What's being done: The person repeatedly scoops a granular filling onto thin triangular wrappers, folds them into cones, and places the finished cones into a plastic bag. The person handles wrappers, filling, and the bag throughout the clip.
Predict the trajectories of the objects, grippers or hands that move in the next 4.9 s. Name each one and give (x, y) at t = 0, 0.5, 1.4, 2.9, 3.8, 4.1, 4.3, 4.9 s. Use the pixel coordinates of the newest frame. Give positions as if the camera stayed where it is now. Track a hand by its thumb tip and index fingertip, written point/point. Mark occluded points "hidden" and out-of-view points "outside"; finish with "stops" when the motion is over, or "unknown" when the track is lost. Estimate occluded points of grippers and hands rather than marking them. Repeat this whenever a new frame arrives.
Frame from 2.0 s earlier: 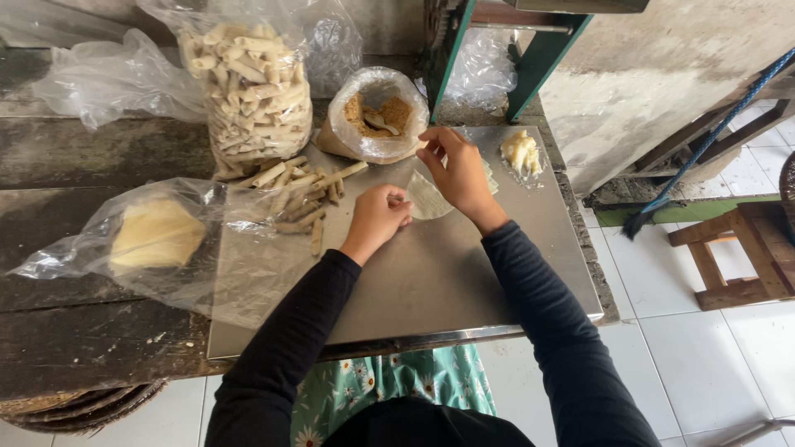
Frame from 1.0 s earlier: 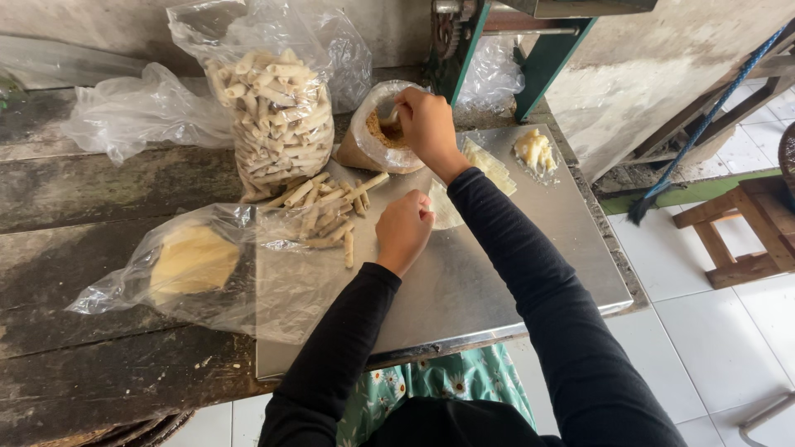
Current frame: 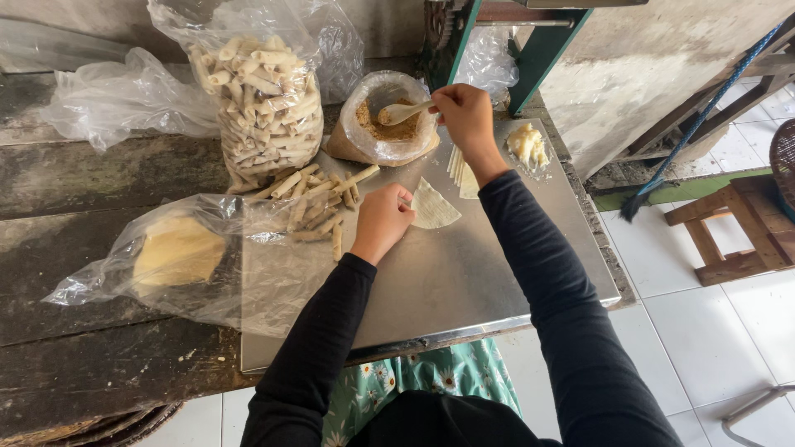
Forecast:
small pale spoon: (402, 112) (447, 193) (436, 213) (408, 112) (440, 169) (390, 122) stops
right hand: (438, 95)/(434, 96) (484, 185)/(479, 181) (479, 239)/(463, 225) (451, 106)/(445, 104) (480, 190)/(470, 184) (413, 135)/(413, 107) (435, 175)/(442, 171) (439, 207)/(443, 200)

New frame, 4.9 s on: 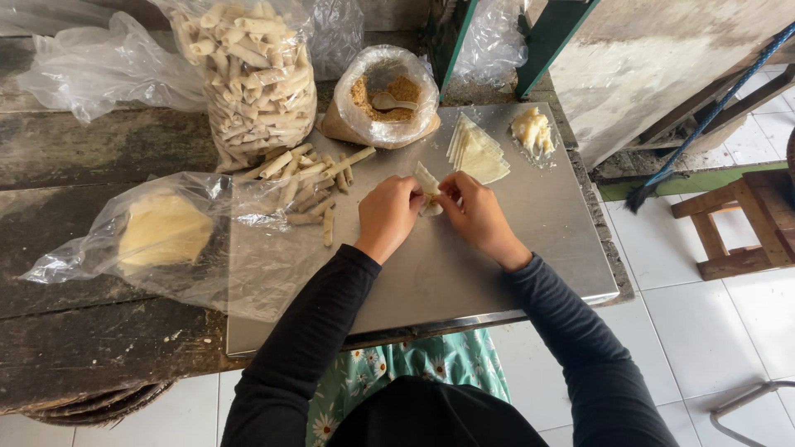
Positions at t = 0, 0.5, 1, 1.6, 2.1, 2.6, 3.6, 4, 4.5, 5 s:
thin triangular wrapper: hidden hidden hidden hidden hidden hidden hidden hidden (475, 170) (428, 181)
left hand: (421, 198)/(416, 196) (425, 212)/(418, 201) (422, 190)/(416, 189) (415, 191)/(408, 192) (419, 196)/(411, 194) (416, 191)/(412, 188) (418, 194)/(407, 186) (421, 178)/(409, 170) (308, 141)/(291, 171) (413, 177)/(405, 170)
right hand: (440, 197)/(444, 190) (432, 208)/(425, 197) (427, 192)/(429, 190) (425, 193)/(429, 188) (430, 196)/(430, 188) (432, 192)/(430, 185) (430, 193)/(433, 182) (431, 144)/(443, 143) (471, 172)/(472, 171) (434, 169)/(435, 165)

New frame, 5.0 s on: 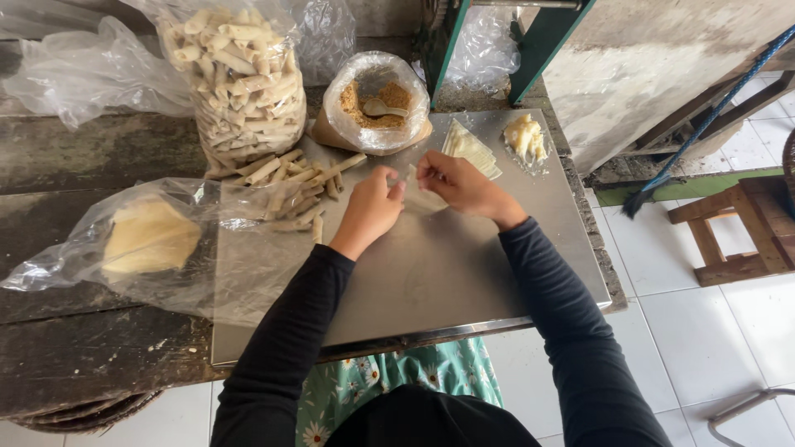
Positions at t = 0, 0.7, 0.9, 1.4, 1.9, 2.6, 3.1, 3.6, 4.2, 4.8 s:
small pale spoon: (383, 109) (371, 101) (367, 98) (391, 101) (426, 183) (431, 167) (397, 109) (411, 106) (428, 205) (424, 116)
left hand: (403, 183)/(395, 177) (404, 207)/(395, 188) (399, 206)/(393, 189) (400, 208)/(394, 187) (393, 206)/(391, 186) (393, 204)/(391, 186) (394, 203)/(390, 184) (394, 205)/(389, 186) (395, 204)/(390, 183) (398, 194)/(392, 186)
right hand: (424, 176)/(425, 172) (387, 87)/(390, 83) (379, 90)/(377, 87) (425, 79)/(418, 81) (468, 172)/(459, 170) (466, 192)/(460, 186) (413, 98)/(409, 93) (456, 99)/(447, 96) (464, 212)/(455, 204) (458, 142)/(453, 130)

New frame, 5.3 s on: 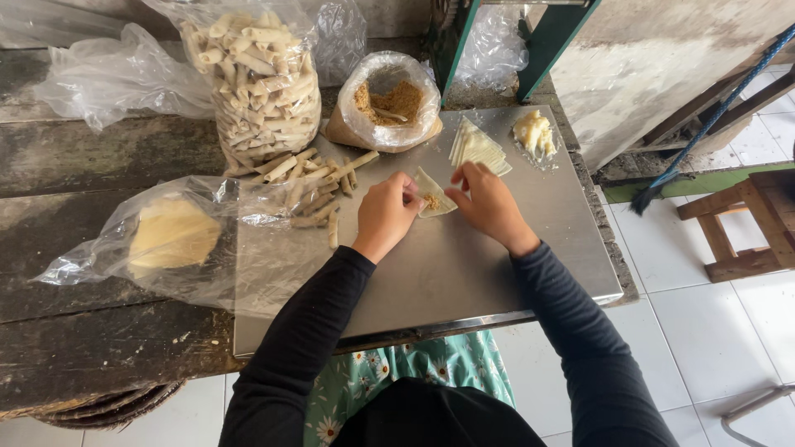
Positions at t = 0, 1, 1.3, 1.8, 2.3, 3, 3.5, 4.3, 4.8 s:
thin triangular wrapper: (432, 196) (429, 189) (425, 190) (423, 199) (420, 186) (421, 186) (420, 190) (412, 183) (411, 171)
left hand: (422, 201)/(412, 190) (422, 204)/(417, 201) (423, 205)/(415, 203) (422, 198)/(414, 193) (420, 195)/(409, 193) (417, 187)/(411, 189) (418, 195)/(412, 192) (404, 175)/(405, 167) (408, 171)/(400, 170)
right hand: (446, 190)/(456, 179) (433, 213)/(426, 201) (431, 220)/(427, 207) (425, 194)/(432, 188) (426, 189)/(433, 186) (431, 192)/(432, 186) (429, 195)/(429, 184) (438, 187)/(419, 165) (462, 182)/(464, 167)

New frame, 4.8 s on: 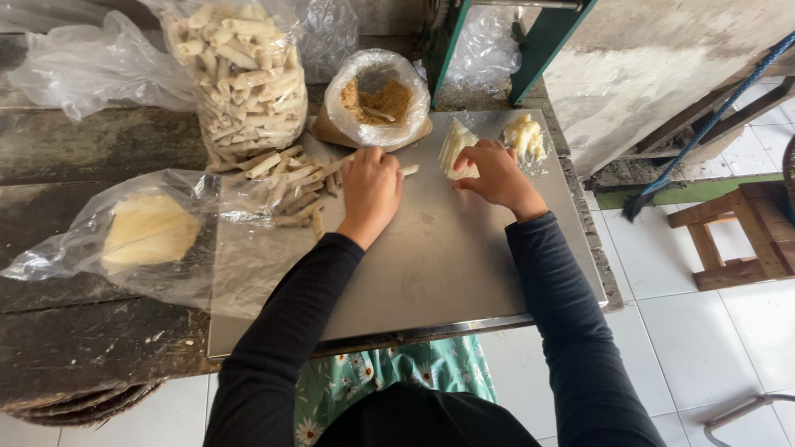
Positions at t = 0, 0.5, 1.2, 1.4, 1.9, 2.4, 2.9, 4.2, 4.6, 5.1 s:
small pale spoon: (378, 114) (378, 114) (378, 114) (378, 114) (378, 114) (378, 114) (378, 114) (380, 101) (406, 98) (443, 194)
thin triangular wrapper: (405, 171) (360, 167) (286, 161) stops
thin triangular wrapper: hidden (475, 156) (466, 158) (471, 158) (467, 156) (491, 126) (433, 194) stops
left hand: (402, 172)/(393, 170) (271, 155)/(255, 159) (454, 182)/(460, 175) (455, 170)/(457, 163) (453, 176)/(454, 163) (447, 175)/(455, 165) (420, 195)/(411, 188) (406, 192)/(404, 183) stops
right hand: (456, 184)/(458, 169) (490, 141)/(490, 138) (468, 166)/(472, 160) (467, 182)/(473, 168) (465, 181)/(471, 167) (494, 122)/(497, 117) (405, 132)/(409, 110) (398, 87)/(393, 87) (447, 88)/(439, 89) (480, 197)/(474, 191)

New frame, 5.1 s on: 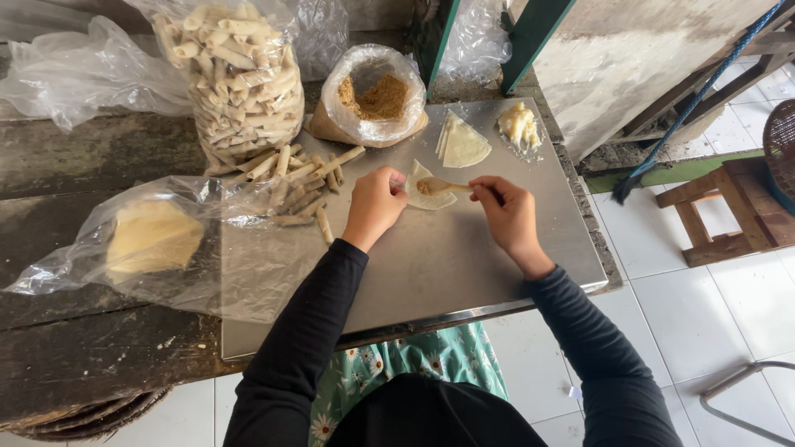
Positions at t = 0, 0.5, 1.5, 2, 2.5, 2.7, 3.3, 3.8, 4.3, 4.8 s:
small pale spoon: (441, 186) (442, 193) (399, 96) (438, 178) (441, 194) (459, 185) (365, 104) stops
left hand: (401, 191)/(401, 179) (401, 192)/(403, 179) (401, 189)/(401, 178) (404, 191)/(402, 179) (406, 192)/(403, 179) (409, 189)/(404, 179) (415, 190)/(414, 180) (420, 191)/(417, 190) (419, 192)/(415, 190) (422, 211)/(418, 195)
right hand: (478, 187)/(472, 181) (487, 223)/(468, 204) (436, 83)/(429, 84) (476, 177)/(470, 171) (489, 216)/(472, 207) (497, 206)/(487, 197) (422, 133)/(424, 117) (451, 195)/(457, 191) (434, 196)/(427, 188) (434, 203)/(423, 191)

